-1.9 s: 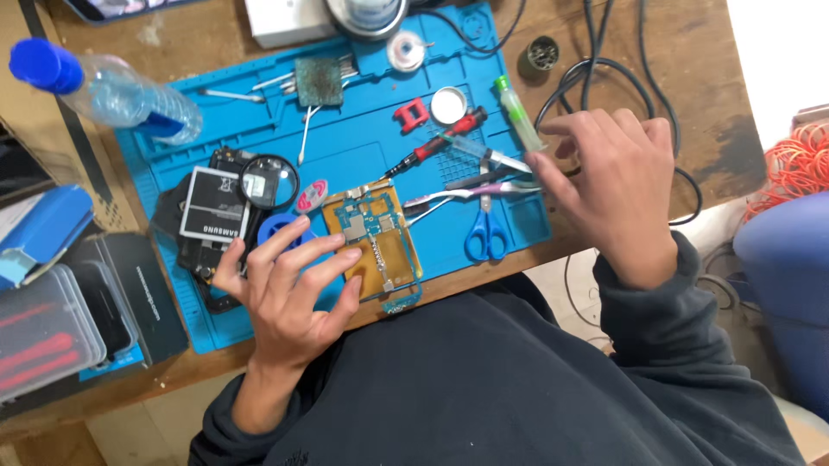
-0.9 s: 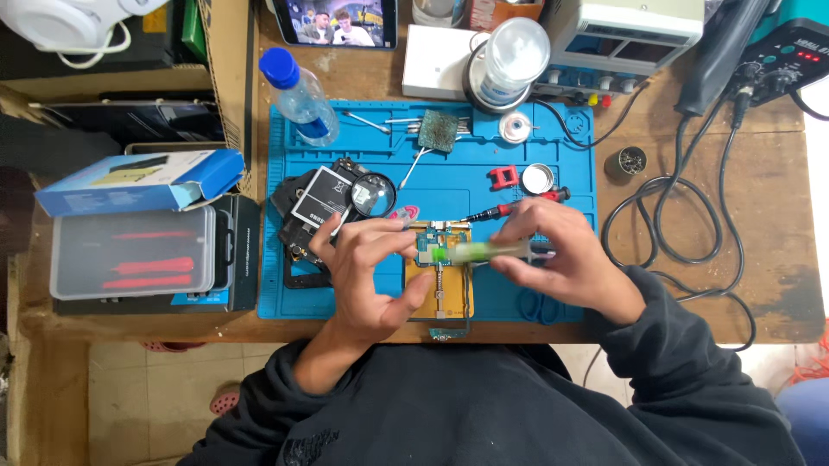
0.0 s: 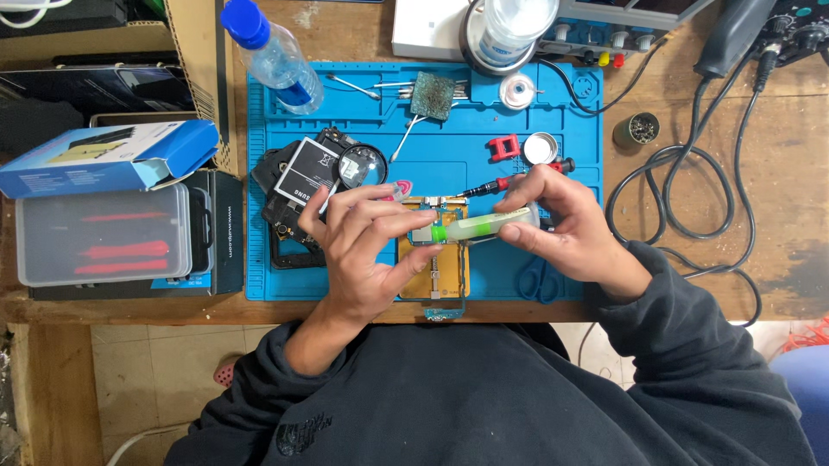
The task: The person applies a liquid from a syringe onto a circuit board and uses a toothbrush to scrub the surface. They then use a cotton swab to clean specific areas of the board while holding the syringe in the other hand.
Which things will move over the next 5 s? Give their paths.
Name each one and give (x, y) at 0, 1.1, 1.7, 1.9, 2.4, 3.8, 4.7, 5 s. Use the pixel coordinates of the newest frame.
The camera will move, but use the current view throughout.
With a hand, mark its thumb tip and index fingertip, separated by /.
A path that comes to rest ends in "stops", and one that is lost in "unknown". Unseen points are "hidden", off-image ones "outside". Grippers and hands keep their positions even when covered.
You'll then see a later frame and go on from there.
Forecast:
flux syringe with green label: (487, 225) (478, 225) (477, 226) (477, 225) (481, 225) (498, 197) (490, 218) (491, 218)
small green syringe cap: (438, 233) (431, 232) (430, 233) (430, 233) (435, 229) (450, 196) (440, 227) (441, 228)
left hand: (445, 247)/(432, 215) (436, 241)/(429, 219) (436, 243)/(428, 220) (436, 244)/(427, 221) (441, 245)/(431, 214) (446, 270)/(416, 276) (455, 265)/(428, 233) (445, 249)/(423, 213)
right hand: (504, 230)/(503, 210) (494, 229)/(497, 209) (492, 231)/(490, 211) (487, 237)/(488, 211) (487, 224)/(494, 223) (503, 205)/(509, 187) (505, 216)/(500, 209) (502, 216)/(498, 207)

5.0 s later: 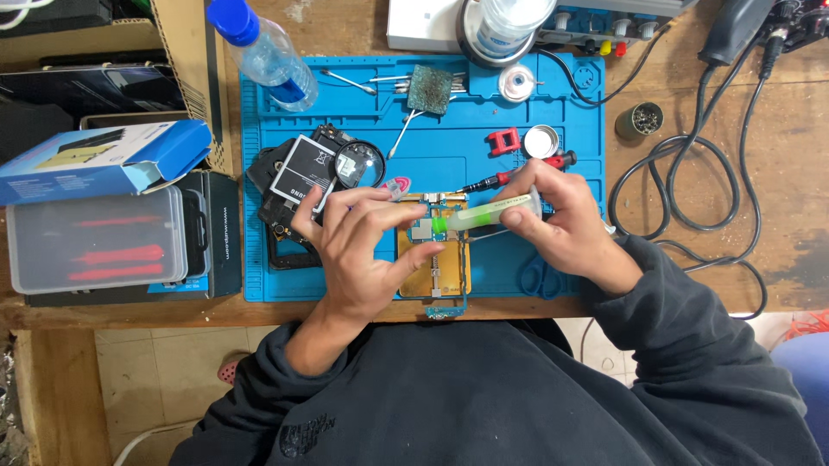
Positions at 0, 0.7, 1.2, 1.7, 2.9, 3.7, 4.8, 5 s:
flux syringe with green label: (490, 214) (483, 220) (473, 228) (470, 231) (523, 198) (475, 220) (401, 200) (398, 191)
small green syringe cap: (439, 225) (436, 230) (425, 236) (417, 235) (427, 155) hidden (420, 162) (420, 162)
pink and white toothbrush: hidden hidden hidden hidden (502, 222) hidden (537, 225) (613, 216)
left hand: (443, 247)/(420, 210) (441, 242)/(431, 218) (429, 249)/(421, 236) (415, 242)/(411, 242) (418, 163)/(422, 146) (492, 239)/(501, 195) (386, 203)/(419, 199) (385, 200)/(416, 180)
right hand: (501, 211)/(497, 202) (495, 211)/(501, 218) (480, 232)/(493, 224) (474, 240)/(484, 212) (518, 208)/(536, 178) (509, 219)/(499, 215) (536, 228)/(554, 226) (567, 224)/(585, 212)

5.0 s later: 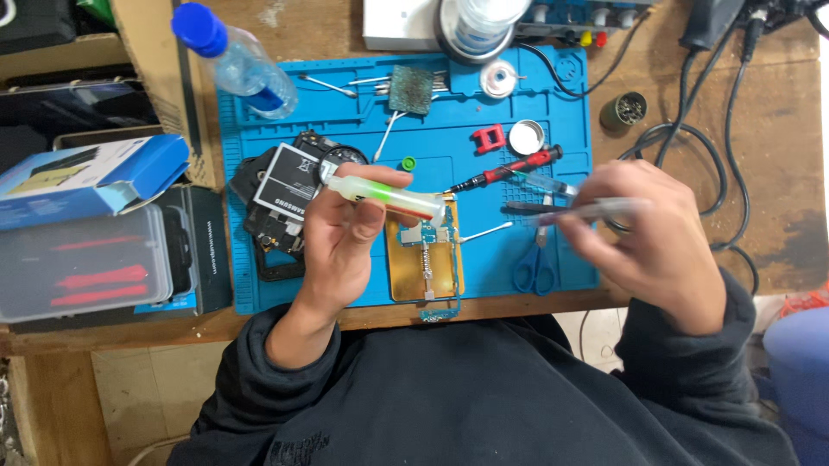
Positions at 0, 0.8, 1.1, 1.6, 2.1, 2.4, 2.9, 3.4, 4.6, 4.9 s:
flux syringe with green label: (385, 198) (416, 222) (435, 235) stops
pink and white toothbrush: (602, 210) (550, 218) (548, 248) (552, 255) stops
left hand: (371, 209)/(403, 185) (405, 239)/(425, 201) (429, 253)/(452, 207) (436, 259)/(458, 219) (439, 257)/(458, 219) (439, 257)/(457, 219) (439, 260)/(459, 223) (439, 256)/(459, 222) (431, 249)/(453, 214) (435, 250)/(456, 215)
right hand: (557, 220)/(575, 207) (568, 220)/(561, 205) (507, 255)/(530, 231) (514, 260)/(538, 239) (509, 265)/(536, 245) (514, 266)/(539, 245) (511, 262)/(537, 242) (509, 261)/(538, 241) (501, 262)/(527, 241) (500, 265)/(527, 244)

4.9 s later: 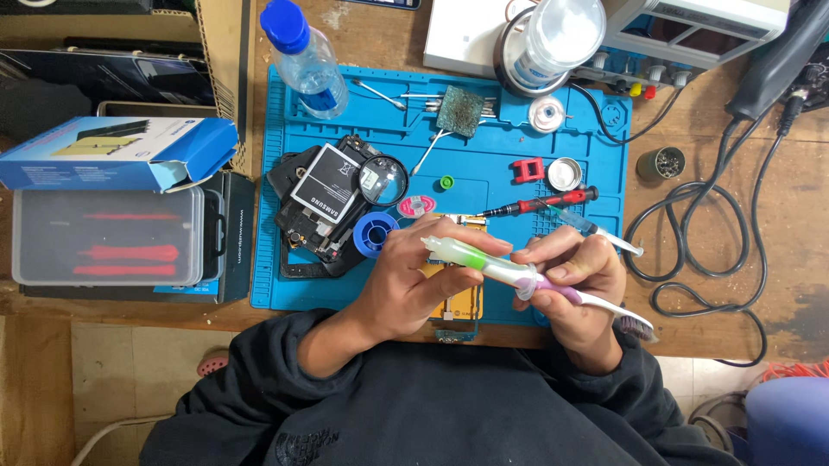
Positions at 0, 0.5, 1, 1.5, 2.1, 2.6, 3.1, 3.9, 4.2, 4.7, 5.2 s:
flux syringe with green label: (481, 261) (479, 261) (480, 263) (408, 228) (425, 253) (484, 277) (560, 246) (509, 255) (508, 255) (502, 261) (522, 250)
pink and white toothbrush: (573, 295) (571, 297) (571, 298) (606, 259) (559, 221) (542, 225) stops
left hand: (480, 276)/(501, 243) (478, 276)/(500, 243) (477, 277)/(500, 246) (398, 243)/(424, 209) (433, 273)/(432, 241) (489, 302)/(493, 263) (446, 256)/(423, 190) (411, 256)/(406, 224) (417, 256)/(418, 230) (425, 258)/(426, 232) (426, 254)/(428, 232)
right hand: (532, 297)/(561, 281) (531, 301)/(560, 284) (532, 301)/(561, 286) (599, 250)/(597, 250) (539, 231)/(573, 192) (517, 318)/(504, 250) (590, 252)/(586, 236) (514, 259)/(531, 245) (511, 258)/(529, 244) (495, 274)/(519, 251) (534, 262)/(559, 246)

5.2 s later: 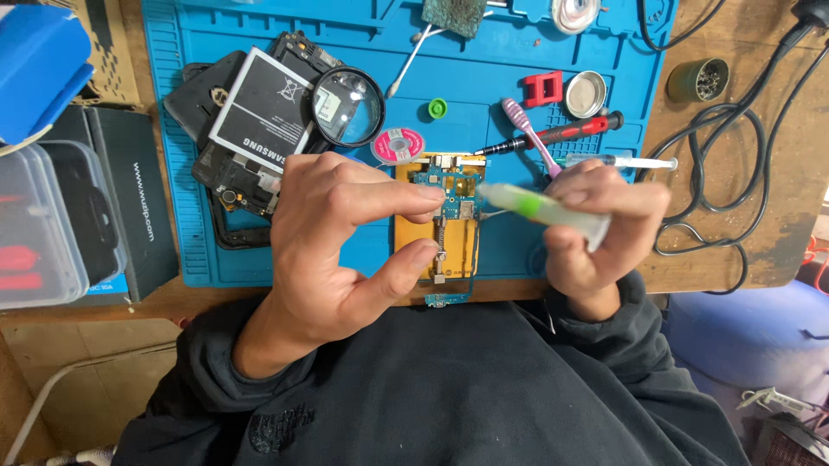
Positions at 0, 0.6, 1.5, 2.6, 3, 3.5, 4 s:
flux syringe with green label: (541, 210) (504, 253) (441, 217) (496, 247) (497, 250) (492, 248) (491, 244)
pink and white toothbrush: (544, 153) (544, 153) (651, 217) (584, 244) stops
left hand: (428, 237)/(430, 203) (515, 288)/(525, 236) (432, 244)/(447, 189) (495, 283)/(501, 226) (496, 286)/(503, 232) (493, 277)/(498, 229) (487, 271)/(489, 224)
right hand: (560, 229)/(589, 203) (530, 282)/(546, 227) (722, 220)/(680, 205) (544, 265)/(584, 253) (545, 260)/(583, 252) (545, 261)/(583, 253) (541, 270)/(581, 261)

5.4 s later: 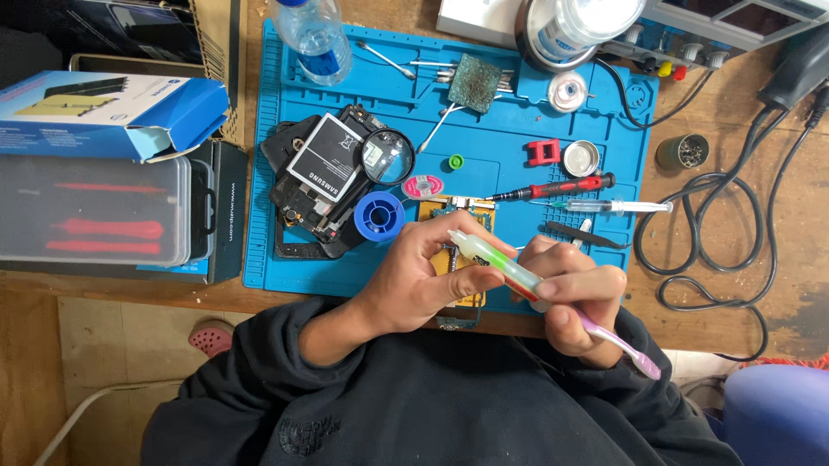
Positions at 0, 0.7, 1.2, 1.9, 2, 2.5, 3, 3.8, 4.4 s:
flux syringe with green label: (503, 267) (539, 252) (523, 262) (515, 257) (514, 256) (516, 250) (524, 241) (541, 230) (550, 251)
pink and white toothbrush: (586, 324) (635, 304) (611, 300) (607, 294) (606, 292) (611, 284) (622, 270) (621, 306) (647, 297)
left hand: (498, 281)/(505, 255) (412, 235)/(397, 197) (408, 241)/(399, 205) (419, 248)/(418, 214) (421, 250)/(418, 216) (422, 250)/(419, 216) (417, 250)/(416, 221) (449, 275)/(480, 290) (425, 269)/(451, 280)
right hand: (556, 312)/(543, 292) (617, 285)/(570, 291) (586, 276)/(556, 297) (575, 268)/(549, 290) (573, 267)/(547, 289) (568, 255)/(547, 281) (577, 241)/(557, 273) (596, 277)/(571, 263) (625, 279)/(574, 283)

